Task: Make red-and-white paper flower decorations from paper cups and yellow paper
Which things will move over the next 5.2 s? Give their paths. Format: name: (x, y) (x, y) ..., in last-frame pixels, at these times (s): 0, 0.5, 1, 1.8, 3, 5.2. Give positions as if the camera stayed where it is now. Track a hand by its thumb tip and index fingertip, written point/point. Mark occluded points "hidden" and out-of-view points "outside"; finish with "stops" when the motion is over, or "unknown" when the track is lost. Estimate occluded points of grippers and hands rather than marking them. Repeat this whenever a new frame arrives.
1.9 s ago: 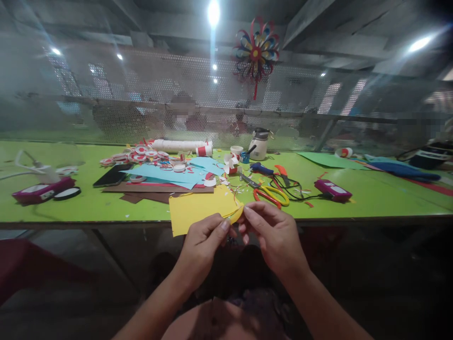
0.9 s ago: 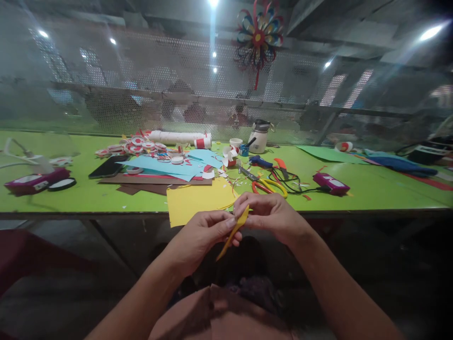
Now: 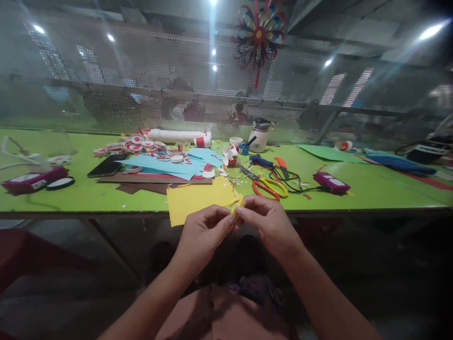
small yellow paper petal: (236, 210) (226, 232) (215, 225) (217, 220) (219, 212) (213, 186)
left hand: (240, 216)/(239, 220) (235, 219)/(232, 225) (222, 211)/(219, 216) (223, 225)/(218, 229) (207, 210)/(211, 213) unknown
right hand: (236, 211)/(239, 216) (233, 202)/(237, 204) (230, 193)/(223, 209) (220, 190)/(220, 196) (223, 183)/(226, 185) (218, 189)/(218, 185)

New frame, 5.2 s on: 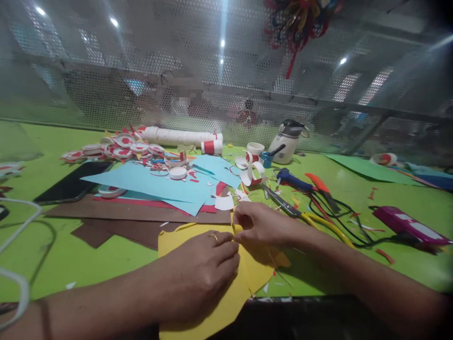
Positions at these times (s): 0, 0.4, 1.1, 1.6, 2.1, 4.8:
small yellow paper petal: (233, 230) (237, 232) (198, 211) (195, 205) stops
curved white paper cup scrap: (224, 202) (224, 202) (217, 204) (213, 205) (219, 202) (219, 204)
right hand: (241, 236)/(241, 229) (236, 219)/(240, 215) (196, 192)/(195, 196) (213, 199)/(212, 202) (230, 192)/(229, 201) unknown

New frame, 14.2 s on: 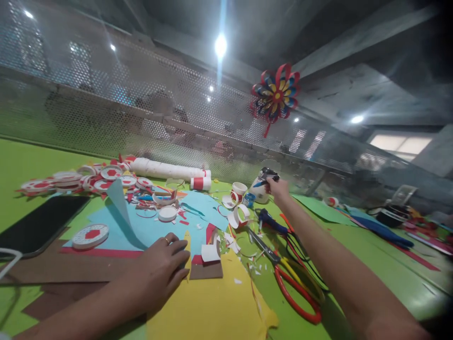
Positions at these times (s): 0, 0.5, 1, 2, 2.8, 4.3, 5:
small yellow paper petal: hidden (188, 253) (188, 253) (187, 254) (190, 267) (140, 220) (145, 221)
blue and black glue pen: (265, 181) (261, 188) (258, 195) stops
round white paper cup base: (167, 214) (167, 214) (167, 214) (167, 214) (167, 214) (167, 214) (179, 208)

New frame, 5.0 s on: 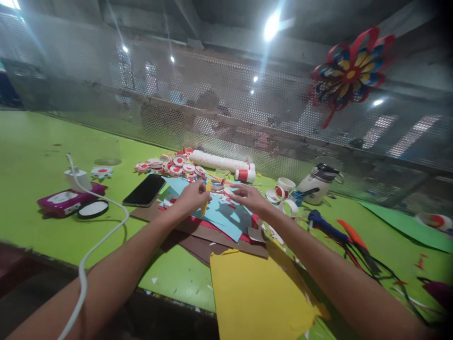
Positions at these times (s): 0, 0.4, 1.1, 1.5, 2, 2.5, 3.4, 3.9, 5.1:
small yellow paper petal: (206, 197) (222, 208) (240, 217) (233, 218) (222, 202) (222, 210) (223, 207) (226, 206) (271, 219)
round white paper cup base: (230, 192) (256, 206) (250, 214) (258, 202) (234, 202) (226, 209) stops
cut red-and-white paper cup ring: (288, 208) (288, 208) (288, 208) (288, 208) (288, 208) (288, 208) (288, 208) (289, 209) (281, 216)
curved white paper cup scrap: (257, 234) (257, 234) (257, 234) (257, 234) (258, 235) (258, 235) (267, 228) (271, 231) hidden
left hand: (211, 195)/(206, 193) (228, 203)/(221, 205) (242, 210)/(241, 212) (240, 213)/(233, 214) (227, 198)/(221, 197) (231, 203)/(222, 202) (231, 202)/(223, 201) (237, 203)/(227, 201) (286, 217)/(289, 224)
right hand: (229, 195)/(227, 188) (264, 201)/(254, 202) (258, 214)/(246, 208) (262, 202)/(256, 198) (235, 203)/(236, 202) (257, 241)/(253, 228) (270, 228)/(266, 230) (305, 210)/(299, 211) (286, 220)/(281, 225)

